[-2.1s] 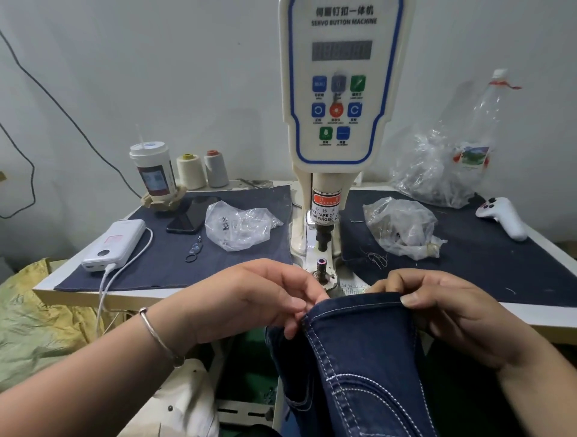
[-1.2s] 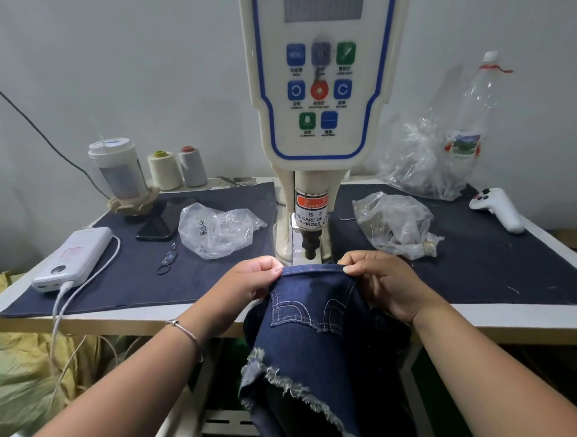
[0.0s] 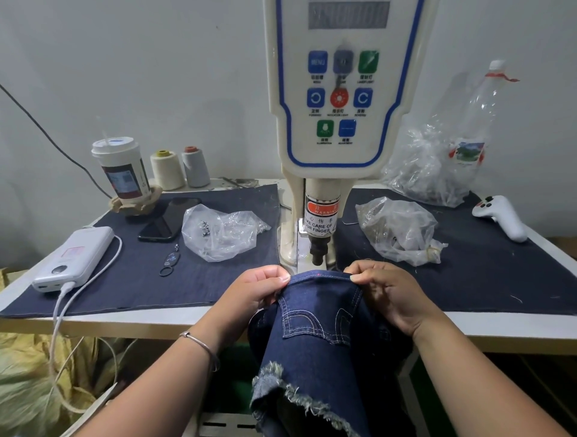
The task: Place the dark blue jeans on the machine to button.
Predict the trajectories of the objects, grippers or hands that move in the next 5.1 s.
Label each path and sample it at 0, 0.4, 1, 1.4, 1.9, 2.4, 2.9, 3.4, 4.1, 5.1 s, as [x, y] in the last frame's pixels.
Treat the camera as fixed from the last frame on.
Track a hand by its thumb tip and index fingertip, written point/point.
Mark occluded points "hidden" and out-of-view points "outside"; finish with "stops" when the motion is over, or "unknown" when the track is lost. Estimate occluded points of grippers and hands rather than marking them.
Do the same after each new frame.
dark blue denim shorts: [323, 351] [323, 348] [321, 353] outside outside outside outside [393, 380] [225, 333] [238, 306]
left hand: [291, 279]/[287, 290] [290, 279]/[286, 291] [293, 283]/[287, 291] [295, 351]/[287, 365] [363, 426]/[347, 402] [214, 372]/[202, 362] outside/[392, 413] outside [213, 261]/[211, 280] [241, 262]/[239, 270]
right hand: [350, 281]/[350, 281] [348, 288]/[351, 283] [349, 287]/[351, 285] [383, 351]/[386, 354] [335, 384]/[347, 377] [390, 361]/[368, 347] [344, 285]/[323, 295] [335, 289]/[338, 300] [327, 278]/[317, 282] [379, 240]/[386, 247]

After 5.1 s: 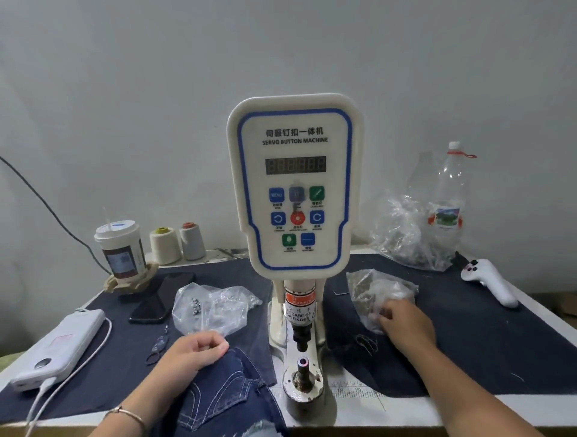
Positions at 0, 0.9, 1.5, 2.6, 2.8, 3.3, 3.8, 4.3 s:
dark blue denim shorts: [224, 401] [226, 411] [229, 415] [231, 418] [231, 419] [235, 416] [218, 406] [217, 394]
left hand: [229, 347]/[225, 358] [231, 346]/[228, 359] [233, 348]/[230, 361] [234, 348]/[231, 361] [234, 348]/[230, 361] [233, 348]/[231, 361] [219, 342]/[216, 348] [215, 344]/[224, 342]
right hand: [370, 313]/[376, 321] [380, 313]/[383, 319] [347, 328]/[347, 327] [307, 357]/[308, 346] [310, 356]/[314, 342] [287, 379]/[284, 370] [206, 302]/[195, 300] [205, 308]/[195, 311]

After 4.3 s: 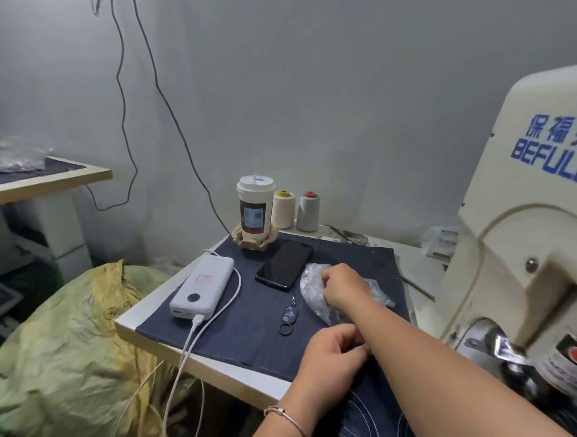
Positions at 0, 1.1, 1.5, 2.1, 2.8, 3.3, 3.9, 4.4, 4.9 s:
dark blue denim shorts: [370, 405] [379, 435] outside outside outside outside outside outside outside
left hand: [371, 347]/[376, 347] [376, 351]/[382, 351] [387, 358]/[375, 374] [378, 353]/[375, 370] [377, 353]/[377, 372] [378, 352]/[375, 367] [377, 351]/[380, 370] [395, 363]/[394, 379] outside
right hand: [334, 291]/[329, 294] [348, 283]/[349, 289] outside outside outside [528, 425]/[541, 436] [513, 423]/[521, 422] outside outside

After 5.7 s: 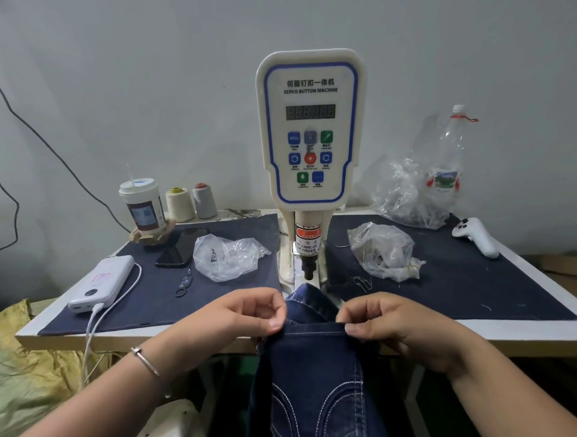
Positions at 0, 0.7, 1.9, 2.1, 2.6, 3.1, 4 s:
dark blue denim shorts: [314, 369] [322, 360] [311, 343] [311, 345] [310, 346] [311, 346] outside
left hand: [284, 332]/[282, 327] [286, 306]/[279, 323] [289, 292]/[282, 301] [287, 293]/[281, 301] [287, 293]/[282, 303] [287, 293]/[283, 302] [331, 397]/[328, 417]
right hand: [338, 339]/[342, 342] [328, 304]/[328, 311] [333, 293]/[335, 295] [335, 293]/[335, 295] [335, 294]/[337, 296] [335, 293]/[337, 295] [321, 420]/[312, 427]

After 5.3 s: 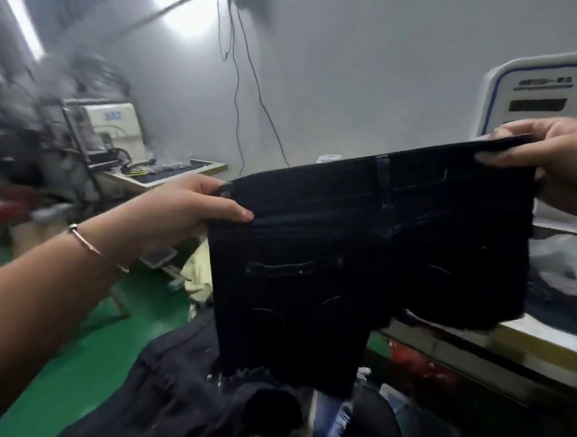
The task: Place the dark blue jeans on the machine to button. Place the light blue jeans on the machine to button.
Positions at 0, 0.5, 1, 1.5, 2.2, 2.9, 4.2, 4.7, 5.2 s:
dark blue denim shorts: [361, 248] [177, 340] [185, 384] [266, 320] hidden hidden hidden hidden hidden
light blue denim shorts: hidden hidden hidden hidden hidden hidden outside [517, 355] [400, 313]
left hand: [248, 228]/[256, 220] [32, 322]/[33, 337] [154, 393]/[141, 394] [458, 348]/[442, 349] unknown
right hand: [480, 170]/[492, 164] [223, 198]/[225, 187] [212, 353]/[202, 343] [470, 355]/[475, 362] unknown

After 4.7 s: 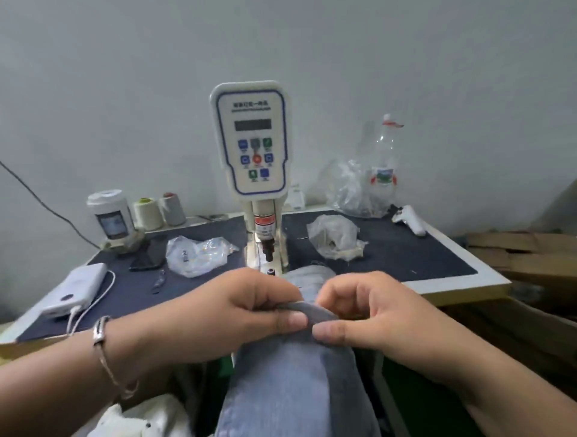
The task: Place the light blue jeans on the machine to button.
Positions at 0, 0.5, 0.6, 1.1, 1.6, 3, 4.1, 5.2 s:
light blue denim shorts: [298, 369] [217, 359] [209, 348] [209, 331] [211, 330] [212, 339] [211, 342] [215, 338]
left hand: [308, 315]/[286, 332] [236, 289]/[228, 302] [225, 281]/[221, 291] [229, 265]/[209, 276] [225, 270]/[208, 283] [224, 268]/[210, 285] [224, 268]/[210, 284] [216, 272]/[214, 280]
right hand: [309, 336]/[315, 329] [260, 306]/[255, 299] [274, 288]/[270, 284] [337, 245]/[329, 246] [326, 244]/[327, 248] [271, 264]/[270, 257] [276, 266]/[278, 258] [198, 247]/[182, 248]

